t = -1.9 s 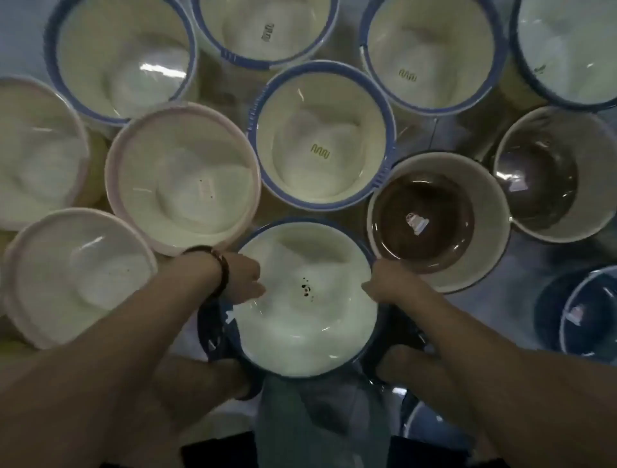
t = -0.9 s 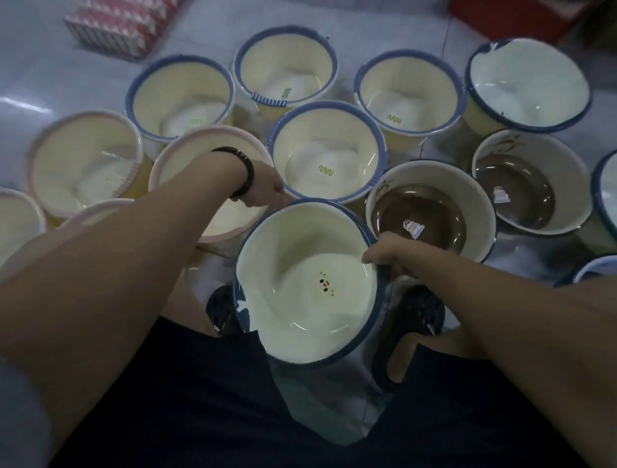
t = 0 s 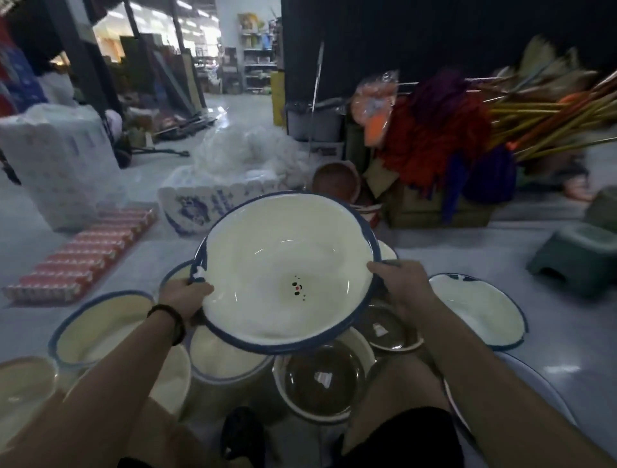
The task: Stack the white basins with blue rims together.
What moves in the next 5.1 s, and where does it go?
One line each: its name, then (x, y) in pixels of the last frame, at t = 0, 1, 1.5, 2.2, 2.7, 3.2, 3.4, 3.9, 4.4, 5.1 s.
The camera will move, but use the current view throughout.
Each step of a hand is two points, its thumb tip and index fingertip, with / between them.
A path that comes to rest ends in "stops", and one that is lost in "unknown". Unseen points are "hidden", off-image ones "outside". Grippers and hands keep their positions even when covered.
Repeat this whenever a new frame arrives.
white basin with dark blue rim: (284, 272) (473, 266) (489, 271) (470, 305) (461, 305) stops
white basin with dark blue rim: (386, 253) (386, 253) (386, 253) (386, 253) (386, 253) (386, 253) (386, 253) (356, 255) (361, 245) (475, 272)
left hand: (213, 293)/(213, 290) (443, 288)/(425, 280) (453, 271)/(443, 269) (438, 306)/(427, 303) (411, 294)/(410, 298) (354, 279)/(357, 278) (347, 280)/(347, 281) (347, 263)/(352, 266) (346, 254)/(340, 251) (428, 264)/(431, 259)
right hand: (365, 268)/(369, 273) (482, 312)/(489, 314) (508, 310)/(514, 313) (484, 337)/(487, 344) (468, 307)/(477, 313) (371, 289)/(372, 290) (371, 281)/(369, 285) (371, 266)/(365, 274) (370, 262)/(372, 268) (508, 294)/(513, 296)

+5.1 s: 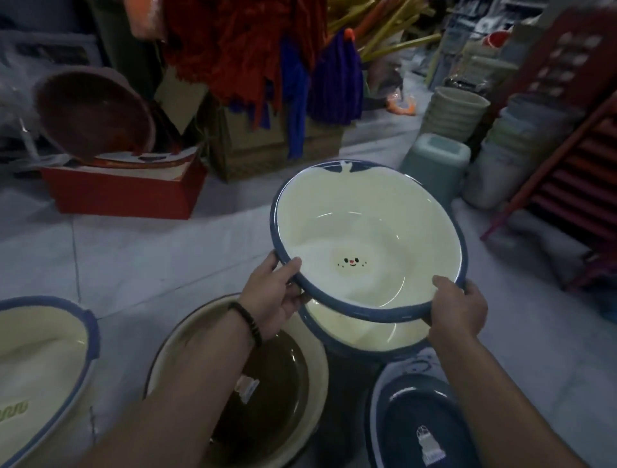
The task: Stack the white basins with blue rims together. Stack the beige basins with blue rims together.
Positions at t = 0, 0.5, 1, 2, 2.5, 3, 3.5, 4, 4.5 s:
white basin with dark blue rim: (368, 239) (367, 286) (360, 289) (359, 267) stops
left hand: (299, 262)/(301, 248) (332, 305)/(324, 303) (322, 318)/(299, 304) outside unknown
right hand: (437, 276)/(441, 273) (437, 316)/(451, 312) (421, 340)/(427, 334) outside outside outside outside outside unknown

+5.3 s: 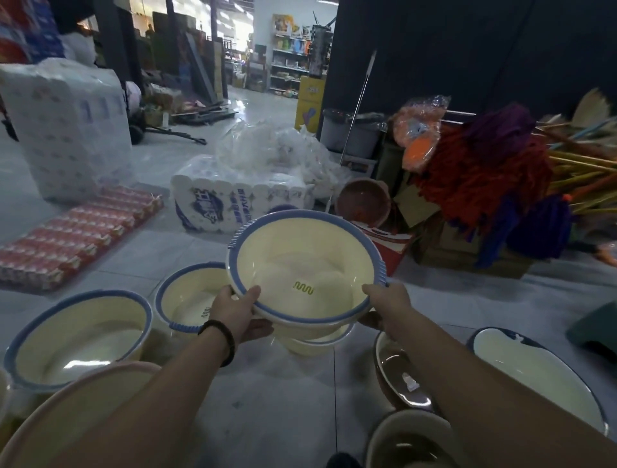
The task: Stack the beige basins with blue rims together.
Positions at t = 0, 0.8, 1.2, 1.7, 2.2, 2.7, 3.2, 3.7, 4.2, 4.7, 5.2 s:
beige basin with blue rim: (306, 269) (317, 299) (313, 309) (295, 342) (283, 347) (281, 344) (281, 344) (281, 344) (281, 344) hidden hidden
beige basin with blue rim: (193, 295) (193, 295) (193, 295) (193, 295) (193, 295) (207, 292) (230, 262) (288, 302) (285, 333) (283, 343) (280, 348)
left hand: (261, 288)/(255, 291) (295, 317)/(285, 319) (293, 336)/(286, 329) (271, 379)/(267, 375) (234, 345)/(225, 354) (206, 309)/(202, 316) (208, 286)/(205, 287) (237, 296)/(239, 297) (236, 325)/(231, 316) (234, 335)/(227, 327) (228, 352)/(224, 351)
right hand: (361, 292)/(367, 288) (349, 319)/(350, 317) (339, 335)/(349, 331) (337, 361)/(340, 360) (309, 343)/(324, 336) (269, 332)/(278, 321) (290, 292)/(296, 295) (337, 285)/(339, 299) (332, 341)/(335, 341) (327, 359)/(329, 354) (323, 357)/(327, 359)

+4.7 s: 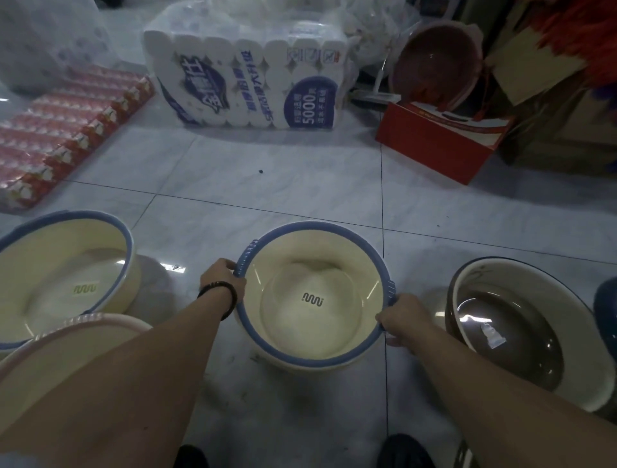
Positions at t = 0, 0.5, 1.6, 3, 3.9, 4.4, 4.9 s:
beige basin with blue rim: (313, 294) (309, 302) (301, 323) (301, 323) hidden hidden hidden
beige basin with blue rim: (62, 278) (62, 278) (72, 271) (321, 252) (310, 304) (311, 308) (317, 320)
left hand: (242, 280)/(233, 267) (235, 303)/(230, 301) (114, 303)/(123, 295) (254, 313)/(265, 297) (238, 274)/(232, 255) (236, 290)/(230, 280) (197, 320)/(193, 314)
right hand: (382, 319)/(384, 312) (375, 317)/(381, 317) (152, 312)/(157, 319) (400, 286)/(406, 283) (385, 324)/(397, 319) (384, 322)/(389, 318) (277, 275)/(276, 280)

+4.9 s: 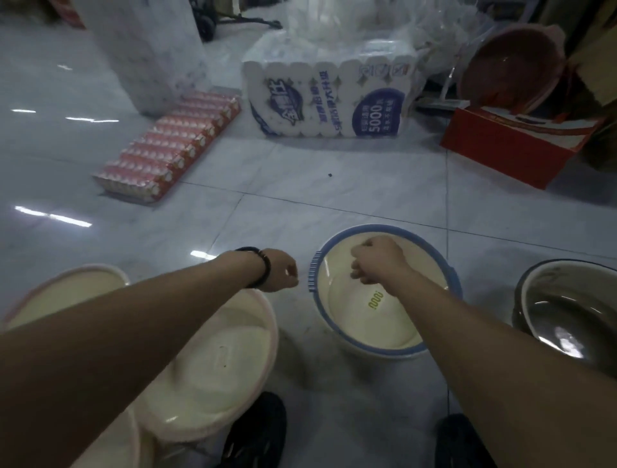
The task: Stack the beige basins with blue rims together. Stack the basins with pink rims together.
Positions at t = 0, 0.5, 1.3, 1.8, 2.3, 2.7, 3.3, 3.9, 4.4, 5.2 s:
beige basin with pink rim: (198, 359) (206, 354) (251, 228) (385, 246) (391, 284) (383, 288) (275, 311) (253, 349) stops
beige basin with pink rim: (111, 442) (111, 442) (111, 442) (111, 442) (111, 442) (111, 442) (111, 442) (111, 442) outside (78, 450)
left hand: (298, 278)/(292, 276) (190, 339)/(193, 332) (214, 294)/(210, 311) (306, 245)/(294, 224) (321, 273)/(314, 261) (315, 287)/(311, 277) (212, 346)/(211, 347) (42, 365)/(57, 360) outside outside
right hand: (356, 251)/(356, 256) (259, 345)/(272, 341) (313, 276)/(317, 262) (461, 267)/(470, 261) (467, 311)/(461, 308) (447, 311)/(446, 306) (335, 314)/(347, 305) (134, 374)/(150, 374) outside/(136, 438) (138, 367)/(146, 364)

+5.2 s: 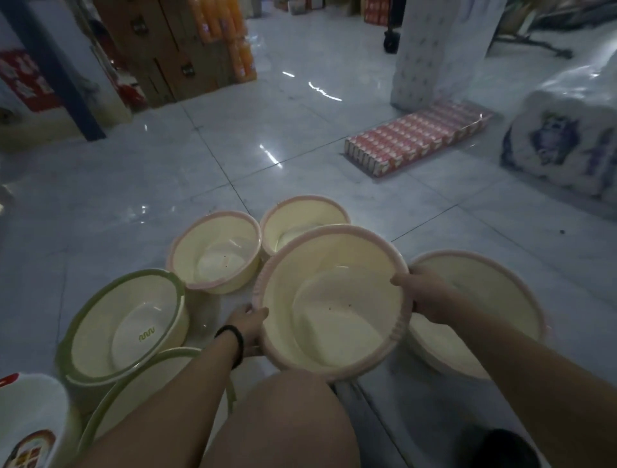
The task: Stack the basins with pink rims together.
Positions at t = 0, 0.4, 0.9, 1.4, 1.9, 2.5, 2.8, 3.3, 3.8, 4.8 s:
beige basin with pink rim: (332, 301) (448, 256) (480, 295) (463, 312) (465, 311) (467, 311) (472, 317) stops
beige basin with pink rim: (305, 221) (305, 221) (305, 221) (305, 221) (305, 221) (305, 221) (305, 221) (302, 234) (309, 239) (453, 236)
left hand: (269, 310)/(258, 310) (376, 246)/(377, 245) (425, 293)/(423, 287) (413, 316)/(400, 312) (407, 294)/(403, 283) (404, 293)/(397, 295) (347, 264)/(341, 262) (313, 267)/(311, 257) (330, 258)/(333, 249) (418, 300)/(453, 280)
right hand: (394, 281)/(393, 282) (552, 264)/(560, 263) (582, 315)/(584, 307) (544, 335)/(548, 335) (546, 349)/(548, 349) (540, 335)/(552, 333) (428, 267)/(425, 264) (342, 276)/(343, 281) (360, 277)/(360, 286) (560, 253)/(554, 262)

